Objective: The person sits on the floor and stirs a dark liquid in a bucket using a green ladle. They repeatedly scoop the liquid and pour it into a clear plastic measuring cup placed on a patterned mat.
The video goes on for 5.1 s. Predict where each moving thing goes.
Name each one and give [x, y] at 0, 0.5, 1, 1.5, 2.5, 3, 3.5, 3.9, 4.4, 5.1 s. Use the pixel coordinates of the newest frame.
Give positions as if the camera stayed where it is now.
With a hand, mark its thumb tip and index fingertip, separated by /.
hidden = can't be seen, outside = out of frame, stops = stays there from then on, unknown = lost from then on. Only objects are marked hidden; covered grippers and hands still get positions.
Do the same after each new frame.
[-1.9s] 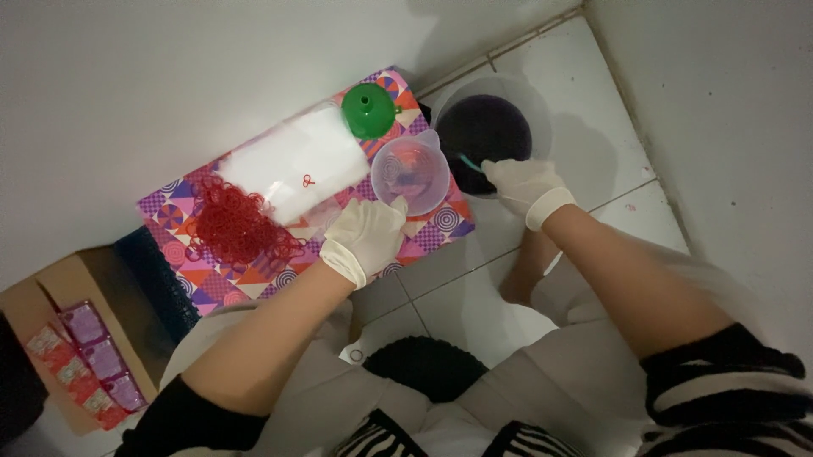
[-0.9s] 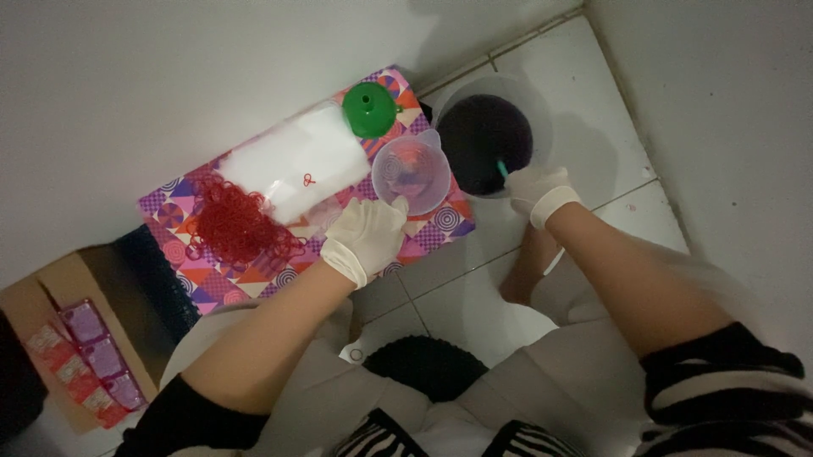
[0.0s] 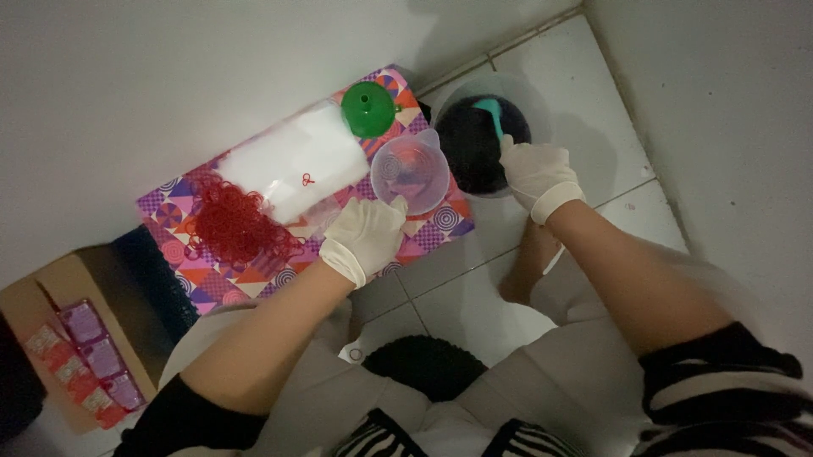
teal green plastic ladle: [497, 124] [507, 160] [477, 159] [501, 135] [486, 132] [505, 163] [473, 160] [494, 131] [489, 165] [495, 125]
right hand: [525, 172]/[516, 168] [517, 195]/[523, 206] [507, 178]/[499, 171] [528, 175]/[525, 186] [520, 176]/[518, 183] [529, 188]/[529, 201] [506, 176]/[508, 191] [517, 171]/[516, 179] [510, 183]/[517, 193] [520, 172]/[521, 180]

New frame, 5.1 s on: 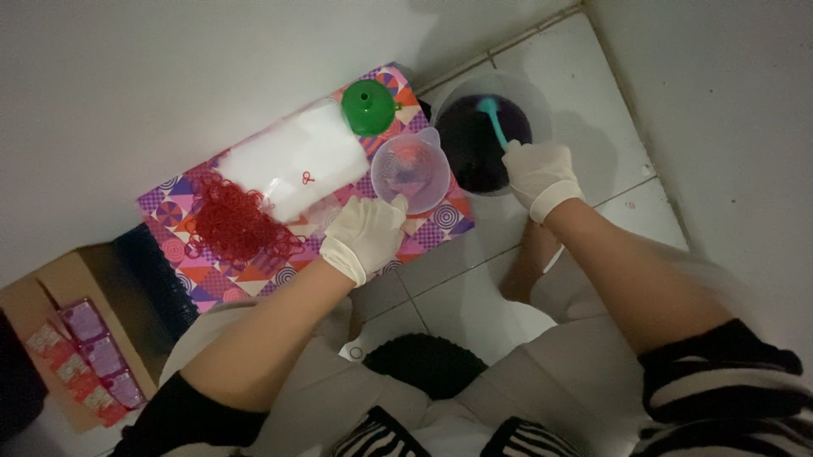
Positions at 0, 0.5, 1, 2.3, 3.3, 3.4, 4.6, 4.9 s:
teal green plastic ladle: [495, 123] [492, 181] [474, 142] [501, 172] [483, 126] [478, 128] [506, 130] [493, 130]
right hand: [521, 171]/[522, 178] [517, 199]/[522, 210] [504, 173]/[509, 185] [523, 188]/[526, 198] [510, 169]/[513, 182] [505, 170]/[504, 173] [527, 169]/[521, 178] [523, 174]/[517, 181]

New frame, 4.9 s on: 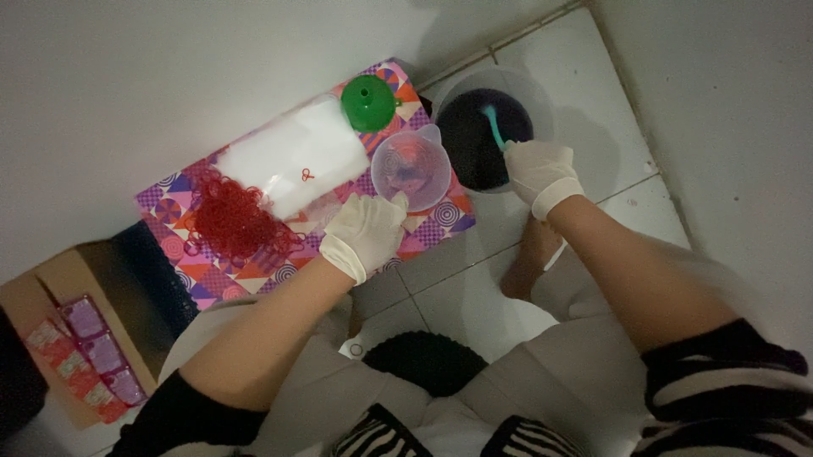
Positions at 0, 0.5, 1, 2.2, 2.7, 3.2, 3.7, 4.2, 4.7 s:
teal green plastic ladle: [494, 127] [491, 170] [471, 150] [498, 173] [468, 141] [495, 127] [487, 179] [512, 132] [468, 148]
left hand: [409, 224]/[406, 199] [406, 225]/[401, 203] [405, 225]/[400, 207] [406, 225]/[399, 208] [407, 223]/[401, 204] [406, 226]/[397, 208] [405, 227]/[403, 203] [407, 229]/[402, 205] [408, 225]/[397, 214]
right hand: [524, 172]/[518, 179] [517, 185]/[522, 198] [506, 172]/[501, 175] [520, 188]/[522, 201] [505, 167]/[492, 158] [510, 167]/[516, 177] [509, 191]/[514, 203] [521, 173]/[523, 186] [498, 173]/[502, 183]

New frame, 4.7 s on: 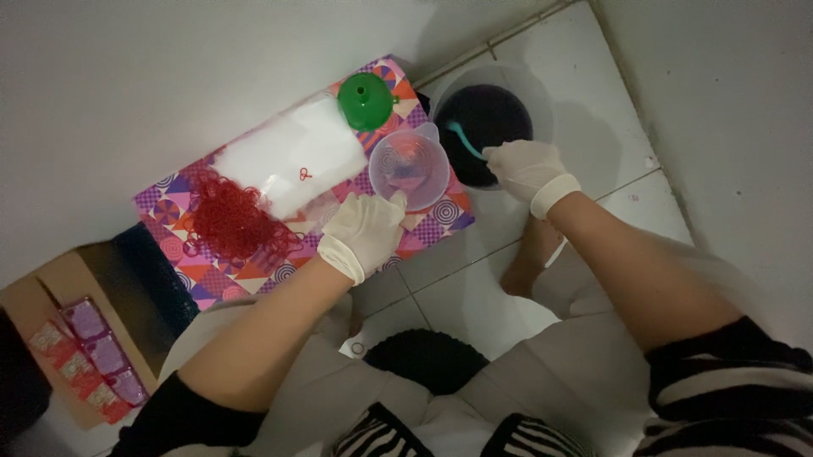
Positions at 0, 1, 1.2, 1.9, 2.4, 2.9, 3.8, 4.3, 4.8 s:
teal green plastic ladle: [466, 143] [497, 112] [485, 119] [478, 170] [480, 115] [508, 133] [472, 128] [486, 135] [496, 167]
right hand: [496, 168]/[501, 178] [524, 156]/[521, 171] [516, 159]/[518, 179] [505, 191]/[503, 192] [503, 162]/[508, 167] [531, 169]/[529, 179] [500, 160]/[501, 162] [500, 162]/[505, 174] [517, 181]/[521, 192]

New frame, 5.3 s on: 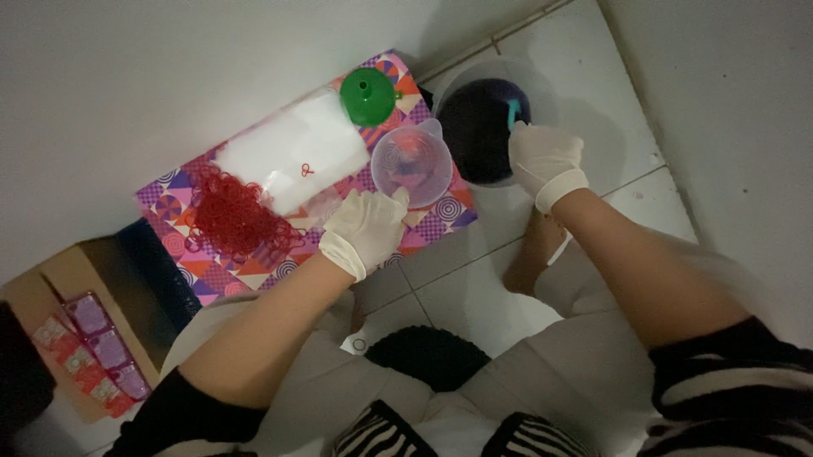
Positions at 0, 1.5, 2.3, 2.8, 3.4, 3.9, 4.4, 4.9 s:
teal green plastic ladle: [512, 116] [494, 109] [514, 137] [483, 119] [508, 154] [490, 121] [491, 168] [512, 133]
right hand: [525, 149]/[526, 162] [507, 157]/[515, 168] [516, 162]/[525, 177] [499, 160]/[512, 171] [514, 169]/[521, 179] [511, 167]/[515, 171] [515, 178]/[527, 185] [525, 172]/[530, 184]

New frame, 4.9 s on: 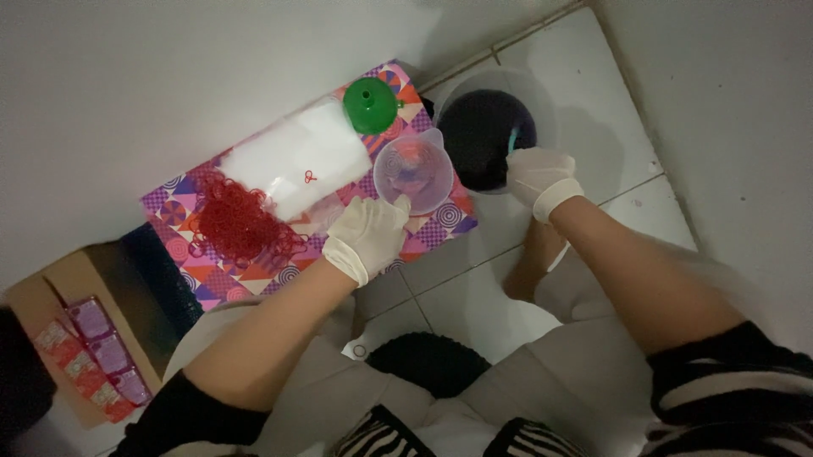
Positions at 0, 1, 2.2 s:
teal green plastic ladle: [512, 141] [524, 143] [526, 127]

